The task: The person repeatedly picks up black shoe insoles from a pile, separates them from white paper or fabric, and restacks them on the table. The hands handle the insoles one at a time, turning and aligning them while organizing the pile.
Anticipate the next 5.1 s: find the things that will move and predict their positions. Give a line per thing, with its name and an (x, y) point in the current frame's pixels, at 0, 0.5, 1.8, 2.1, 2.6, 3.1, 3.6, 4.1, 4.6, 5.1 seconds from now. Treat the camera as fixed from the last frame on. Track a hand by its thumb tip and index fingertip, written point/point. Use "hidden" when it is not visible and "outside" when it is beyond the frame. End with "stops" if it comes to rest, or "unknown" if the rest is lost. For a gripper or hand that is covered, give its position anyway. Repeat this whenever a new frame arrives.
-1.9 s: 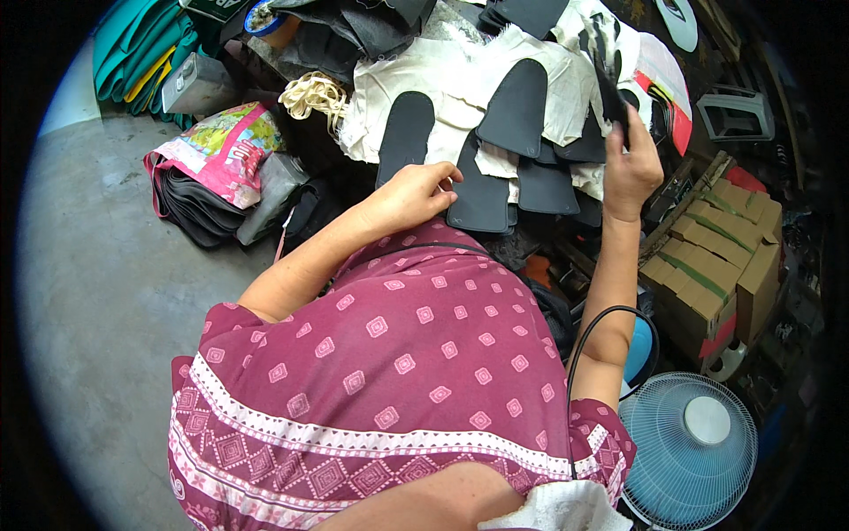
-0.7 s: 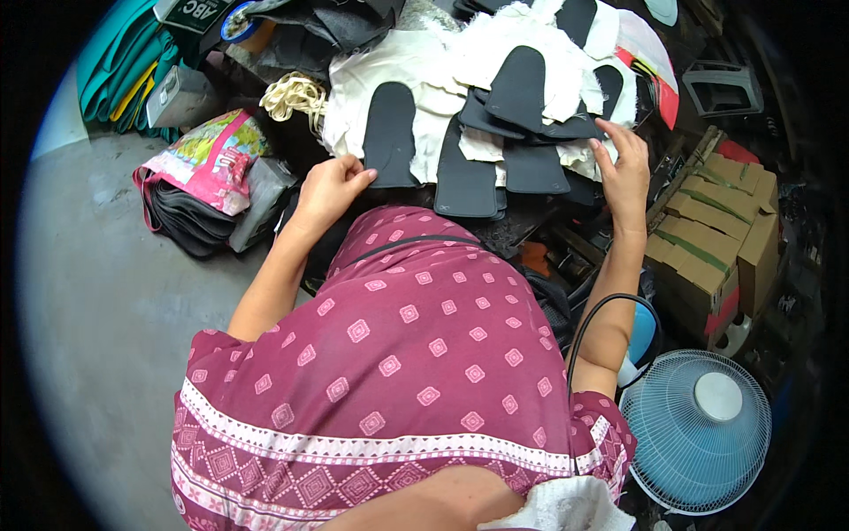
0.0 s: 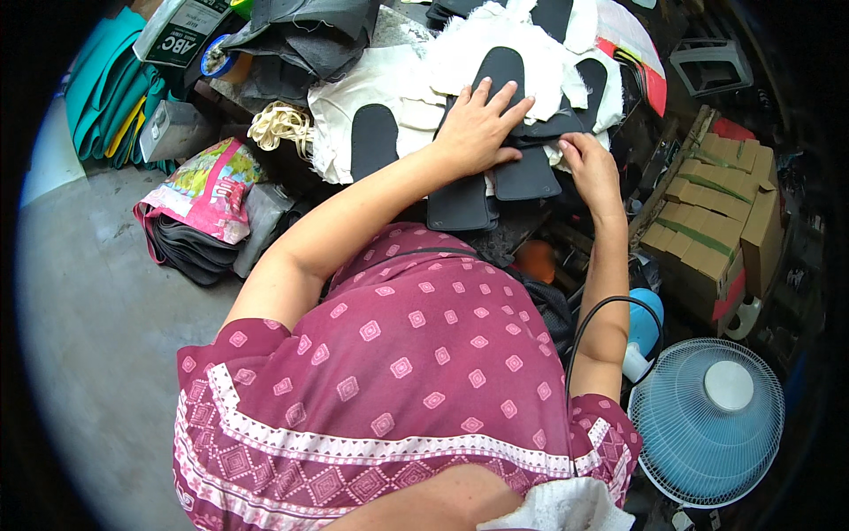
black insole with white fabric: (500, 74) (499, 71) (491, 90) (430, 57) (449, 78) (461, 87) (478, 138) (460, 125) outside hidden
black insole with white fabric: (552, 15) (552, 15) (552, 15) (552, 15) (552, 15) (567, 14) (467, 68) (459, 61) outside (535, 13)
black insole with white fabric: hidden hidden (478, 127) (468, 147) (468, 147) (468, 147) (468, 147) (468, 147) (468, 147) (468, 135)
left hand: (513, 149)/(531, 99) (504, 100)/(508, 80) (483, 96)/(481, 101) (412, 69)/(412, 63) (433, 92)/(431, 96) (429, 75)/(440, 87) (422, 57)/(465, 72) (431, 68)/(438, 72) (408, 85)/(418, 72) (461, 187)/(476, 154)
right hand: (563, 142)/(564, 138) (531, 217)/(519, 161) (518, 154)/(507, 129) (553, 80)/(573, 54) (537, 49)/(542, 44) (591, 48)/(593, 36) (508, 120)/(490, 103) (501, 129)/(478, 94) (652, 23)/(669, 4) (565, 68)/(556, 47)

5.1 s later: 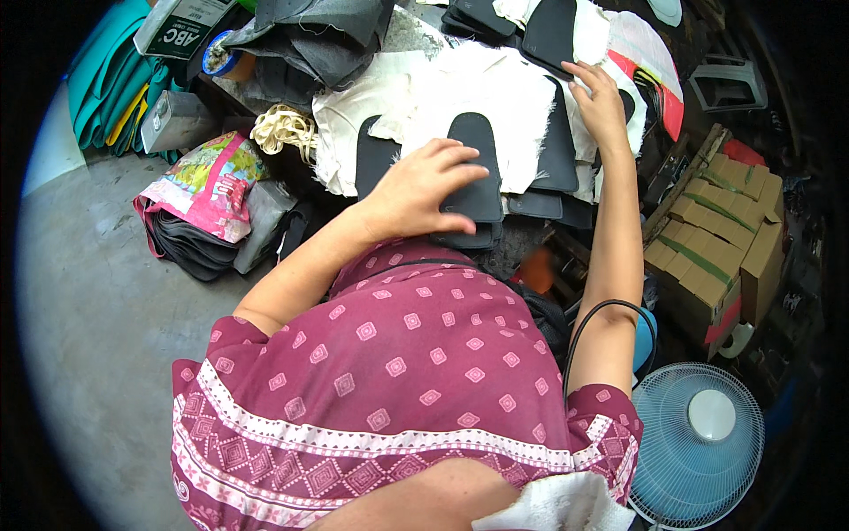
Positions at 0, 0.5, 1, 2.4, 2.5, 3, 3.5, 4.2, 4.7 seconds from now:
black insole with white fabric: (474, 165) (465, 105) (461, 78) (462, 84) (462, 84) (462, 84) (462, 84) hidden hidden
black insole with white fabric: (625, 109) (625, 109) (625, 109) (625, 109) (625, 109) (625, 109) (625, 109) (625, 109) (597, 118)
black insole with white fabric: (557, 139) (557, 139) (557, 139) (554, 97) (551, 96) (542, 85) (532, 94) (493, 100) (493, 100)
black insole with white fabric: hidden hidden hidden (526, 146) (526, 146) (531, 128) (544, 113) hidden hidden
black insole with white fabric: hidden (454, 176) (447, 146) hidden hidden hidden hidden hidden hidden
left hand: (462, 203)/(479, 173) (456, 147)/(477, 122) (458, 95)/(461, 82) (520, 121)/(524, 107) (513, 114)/(516, 100) (502, 112)/(509, 96) (517, 121)/(514, 94) (456, 141)/(478, 122) (456, 142)/(474, 123)
right hand: (572, 85)/(565, 63) (572, 176)/(575, 147) (563, 178)/(559, 153) (605, 180)/(604, 176) (596, 180)/(595, 180) (559, 155)/(558, 130) (603, 149)/(599, 131) (578, 117)/(585, 117) (580, 150)/(586, 157)

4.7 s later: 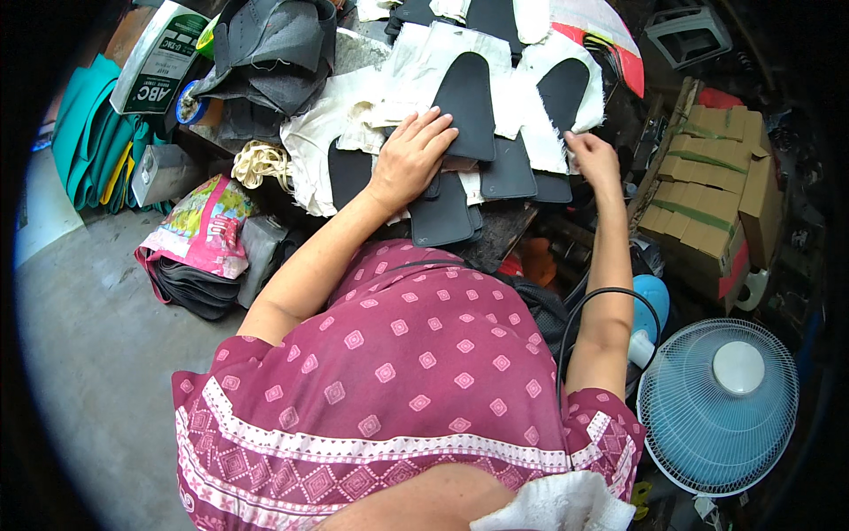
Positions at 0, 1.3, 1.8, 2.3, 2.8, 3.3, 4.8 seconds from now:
black insole with white fabric: (562, 94) (478, 110) (472, 121) (481, 124) (515, 135) (506, 134) (638, 93)
left hand: (442, 152)/(454, 130) (468, 117)/(460, 96) (447, 124)/(446, 102) (434, 137)/(433, 105) (473, 144)/(491, 131) (459, 146)/(458, 139) (430, 140)/(432, 128)
right hand: (567, 139)/(575, 146) (530, 117)/(530, 105) (540, 143)/(543, 124) (554, 141)/(554, 111) (557, 140)/(558, 118) (509, 169)/(518, 136) (626, 94)/(642, 85)

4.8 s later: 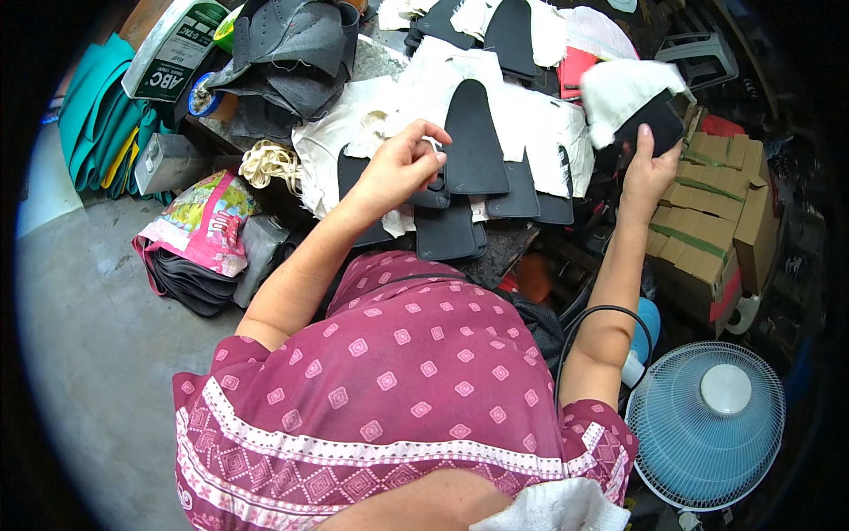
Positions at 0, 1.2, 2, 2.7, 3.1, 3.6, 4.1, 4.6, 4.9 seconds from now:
black insole with white fabric: (650, 126) (547, 84) stops
black insole with white fabric: (474, 137) (474, 137) (453, 130) (458, 121) (617, 113) (606, 82) stops
left hand: (445, 159)/(448, 147) (398, 148)/(410, 123) (424, 139)/(425, 129) (353, 160)/(331, 154) (402, 178)/(393, 170) (410, 178)/(407, 169) (401, 166)/(399, 158) (391, 156)/(389, 147) (425, 172)/(427, 171)
right hand: (637, 125)/(654, 117) (522, 192)/(532, 175) (478, 190)/(469, 152) (489, 171)/(478, 145) (641, 131)/(633, 122) (598, 122)/(598, 97) (546, 157)/(544, 141) (464, 181)/(466, 133) (472, 162)/(468, 136)

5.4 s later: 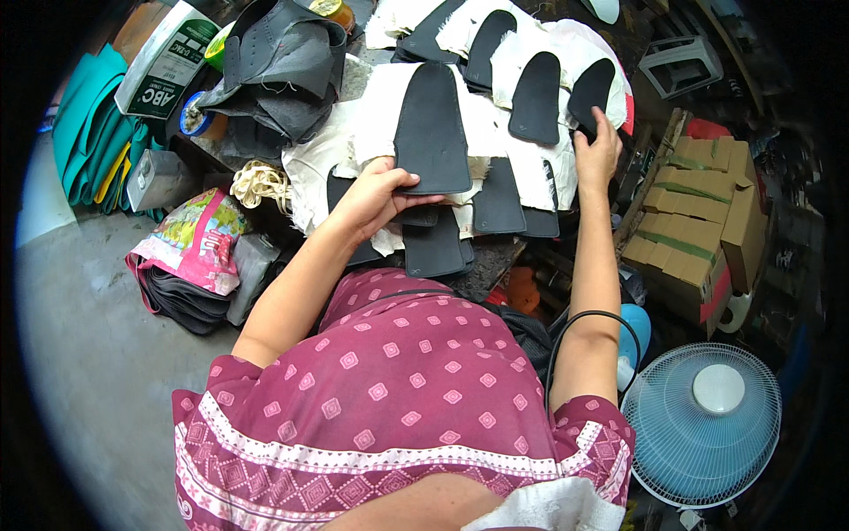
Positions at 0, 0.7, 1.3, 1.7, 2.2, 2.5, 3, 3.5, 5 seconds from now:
black insole with white fabric: (589, 96) (433, 132) (451, 138) (446, 138) (442, 138) (440, 129) (465, 169) (505, 166) (594, 92)
black insole with white fabric: (431, 129) (440, 177) (444, 186) (447, 193) hidden hidden hidden (397, 120) (397, 120)
left hand: (414, 177)/(426, 164) (422, 148)/(451, 146) (434, 165)/(449, 168) (435, 154)/(448, 166) (430, 164)/(444, 161) (431, 163)/(446, 159) (379, 121)/(416, 105) (445, 182)/(430, 177) (347, 160)/(345, 152)
right hand: (576, 132)/(589, 109) (478, 172)/(457, 149) (481, 174)/(480, 176) (482, 160)/(487, 176) (478, 166)/(476, 170) (479, 176)/(471, 181) (520, 189)/(515, 186) (546, 176)/(543, 170) (612, 124)/(628, 127)

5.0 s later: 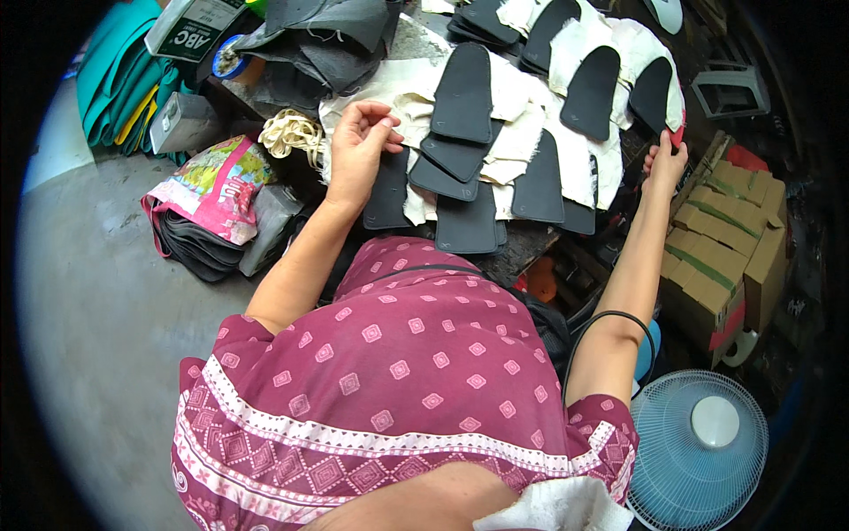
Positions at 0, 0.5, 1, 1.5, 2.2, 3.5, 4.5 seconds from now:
black insole with white fabric: (458, 155) (458, 155) (458, 155) (474, 134) (425, 115) (688, 112) (648, 99)
black insole with white fabric: (463, 93) (453, 96) (626, 103) (684, 138) (638, 102) hidden hidden
black insole with white fabric: (387, 187) (387, 187) (387, 187) (387, 187) (391, 180) (454, 112) (450, 151)
black insole with white fabric: (442, 181) (442, 181) (442, 181) (442, 181) (442, 181) (442, 181) (464, 101)
left hand: (389, 118)/(387, 110) (383, 118)/(382, 105) (366, 167)/(361, 163) (443, 172)/(459, 132) (383, 215)/(371, 220) (442, 145)/(443, 148) (425, 156)/(448, 148)
right hand: (661, 132)/(675, 138) (480, 135)/(474, 99) (635, 133)/(630, 123) (677, 166)/(675, 152) (467, 149)/(460, 126) (689, 139)/(685, 134) (489, 142)/(486, 113)

